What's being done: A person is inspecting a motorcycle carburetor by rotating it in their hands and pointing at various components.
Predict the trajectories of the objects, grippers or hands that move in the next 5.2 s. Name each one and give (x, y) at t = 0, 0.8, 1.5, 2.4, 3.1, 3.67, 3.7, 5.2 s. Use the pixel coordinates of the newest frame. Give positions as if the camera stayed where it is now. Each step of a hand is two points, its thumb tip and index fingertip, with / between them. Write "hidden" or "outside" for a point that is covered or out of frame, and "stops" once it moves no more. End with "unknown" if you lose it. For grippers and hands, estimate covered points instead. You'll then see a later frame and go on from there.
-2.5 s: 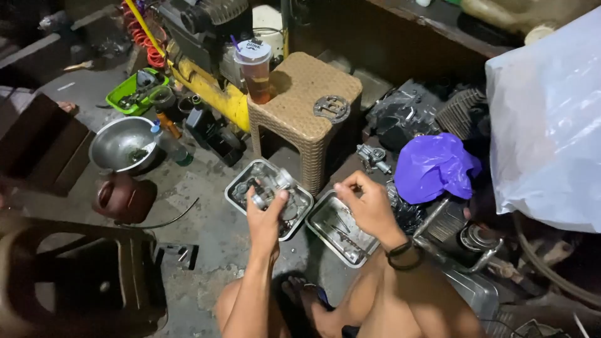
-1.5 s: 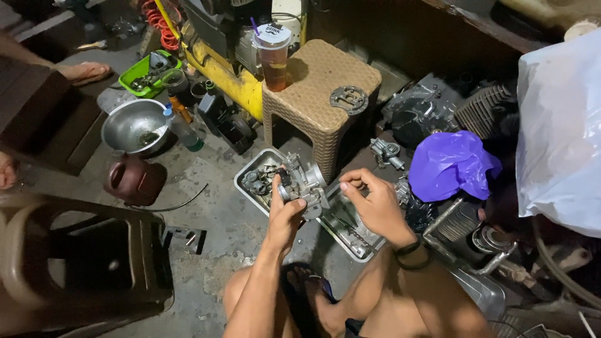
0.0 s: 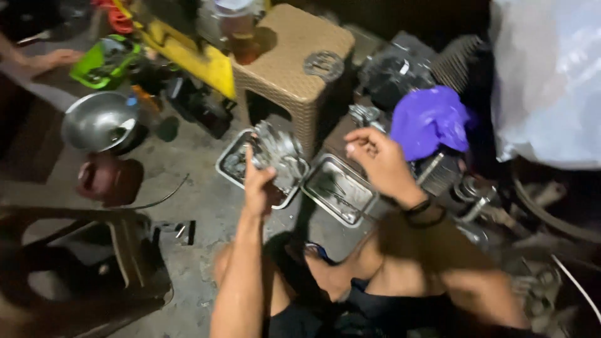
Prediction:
silver motorcycle carburetor: (277, 158) (272, 149) (231, 172) (242, 171) (269, 165) (279, 160) (278, 160) (293, 149)
left hand: (275, 172)/(254, 142) (278, 161)/(251, 129) (237, 183)/(216, 154) (234, 183)/(223, 152) (253, 190)/(237, 149) (286, 185)/(258, 151) (286, 185)/(259, 151) (252, 184)/(232, 165)
right hand: (352, 150)/(348, 140) (372, 148)/(371, 137) (330, 151)/(329, 139) (313, 158)/(311, 148) (282, 195)/(276, 145) (301, 188)/(289, 138) (299, 187)/(288, 136) (315, 162)/(296, 139)

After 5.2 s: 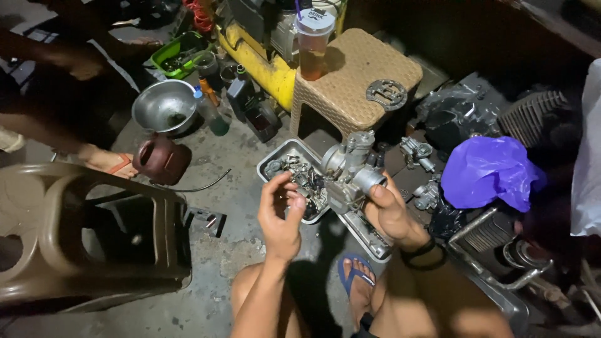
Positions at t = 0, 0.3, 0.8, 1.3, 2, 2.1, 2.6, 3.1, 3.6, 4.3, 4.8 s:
silver motorcycle carburetor: (351, 174) (338, 185) (321, 191) (308, 188) (297, 187) (295, 185) (287, 183) (289, 181) (288, 180) (276, 183) (198, 204)
left hand: (306, 199)/(289, 176) (313, 200)/(307, 166) (330, 217)/(324, 180) (296, 198)/(306, 182) (280, 188)/(301, 176) (278, 188)/(299, 176) (270, 187)/(284, 178) (268, 184)/(289, 175) (268, 183)/(285, 173) (257, 180)/(275, 173) (170, 209)/(200, 188)
right hand: (372, 192)/(355, 164) (364, 199)/(346, 161) (348, 194)/(337, 168) (318, 211)/(322, 164) (315, 223)/(315, 173) (315, 222)/(313, 176) (313, 221)/(306, 181) (316, 220)/(308, 182) (315, 217)/(307, 185) (328, 196)/(322, 174) (361, 167)/(360, 161)

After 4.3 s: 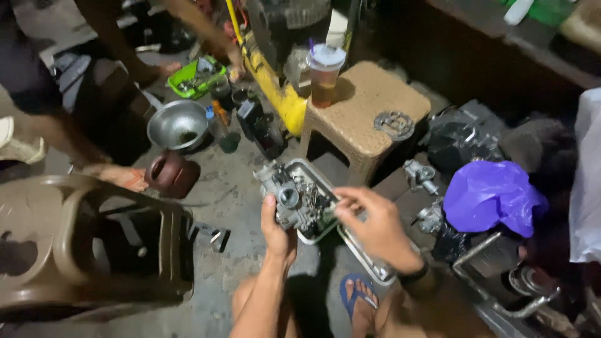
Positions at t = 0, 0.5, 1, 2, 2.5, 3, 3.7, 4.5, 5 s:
silver motorcycle carburetor: (285, 196) (210, 212) (215, 209) (215, 211) (222, 209) (227, 206) (246, 203) (251, 201) (252, 202)
left hand: (266, 192)/(284, 186) (184, 215)/(213, 196) (187, 212)/(219, 197) (188, 215)/(219, 200) (197, 212)/(223, 198) (205, 209)/(225, 195) (223, 197)/(244, 193) (232, 198)/(250, 192) (232, 199)/(250, 192)
right hand: (335, 211)/(331, 189) (369, 185)/(367, 179) (358, 193)/(358, 185) (355, 196)/(354, 190) (349, 195)/(348, 191) (345, 195)/(344, 191) (335, 199)/(333, 192) (331, 199)/(329, 193) (332, 198)/(332, 201)

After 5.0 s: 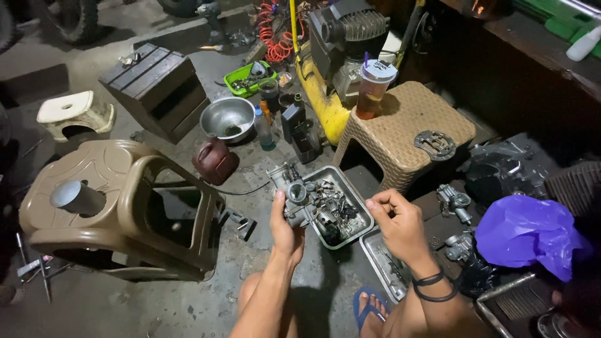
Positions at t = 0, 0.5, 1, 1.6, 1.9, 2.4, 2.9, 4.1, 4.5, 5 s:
silver motorcycle carburetor: (293, 195) (278, 208) (205, 234) (257, 194) (271, 190) (277, 191) (274, 192) (271, 184) (274, 173) (279, 198)
left hand: (277, 189)/(292, 187) (262, 204)/(275, 205) (193, 238)/(199, 216) (269, 216)/(229, 192) (275, 215)/(242, 186) (276, 215)/(250, 185) (270, 209)/(249, 185) (265, 194)/(247, 175) (267, 200)/(255, 171) (262, 209)/(253, 187)
right hand: (369, 203)/(369, 206) (343, 202)/(342, 198) (269, 227)/(266, 218) (276, 213)/(275, 183) (289, 210)/(292, 177) (291, 215)/(296, 172) (288, 215)/(292, 172) (271, 201)/(282, 165) (281, 205)/(287, 161) (286, 213)/(293, 173)

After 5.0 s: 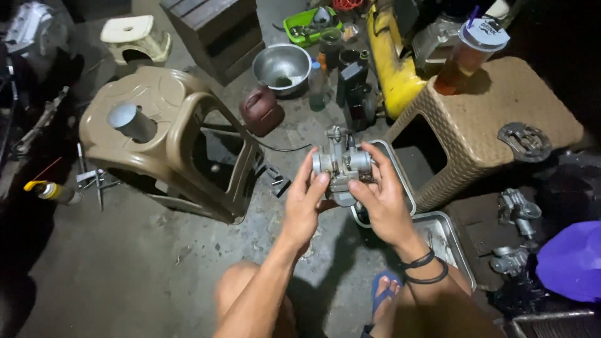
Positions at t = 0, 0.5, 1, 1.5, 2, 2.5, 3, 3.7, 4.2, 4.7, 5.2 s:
silver motorcycle carburetor: (342, 166) (330, 153) (323, 154) (315, 174) (332, 183) (341, 187) (340, 183) (328, 175) (329, 171) (312, 168) (319, 167)
left hand: (323, 175)/(313, 148) (312, 162)/(301, 140) (304, 158)/(300, 130) (291, 159)/(319, 151) (307, 165)/(339, 158) (315, 171)/(340, 168) (331, 187)/(328, 153) (322, 181)/(313, 150) (312, 172)/(309, 148) (301, 173)/(292, 147) (300, 172)/(305, 147)
right hand: (348, 184)/(362, 141) (338, 174)/(351, 129) (346, 164)/(348, 135) (326, 200)/(337, 161) (359, 177)/(364, 153) (360, 182)/(363, 161) (369, 178)/(370, 163) (348, 180)/(359, 145) (339, 176)/(347, 152) (322, 188)/(324, 158) (316, 194)/(329, 152)

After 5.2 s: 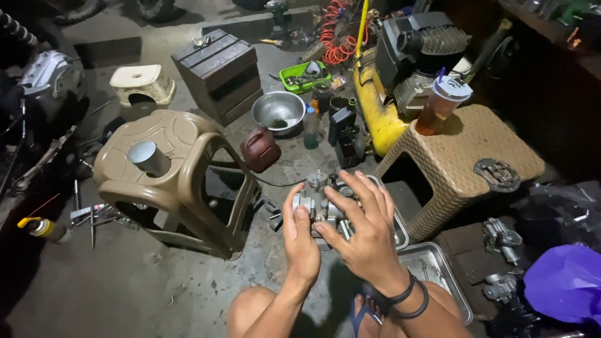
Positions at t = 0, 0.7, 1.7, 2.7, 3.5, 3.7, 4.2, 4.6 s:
silver motorcycle carburetor: (317, 205) (324, 212) (331, 226) (315, 206) (310, 206) (308, 204) (308, 200) (302, 201)
left hand: (300, 209)/(304, 186) (299, 209)/(311, 188) (299, 210)/(320, 194) (311, 212)/(297, 187) (299, 208)/(295, 185) (298, 208)/(293, 185) (294, 203)/(291, 182) (284, 202)/(286, 183)
right hand: (316, 229)/(328, 191) (316, 231)/(330, 205) (335, 232)/(336, 200) (327, 218)/(331, 197) (324, 217)/(328, 196) (318, 224)/(321, 192) (312, 227)/(323, 196) (304, 229)/(314, 195)

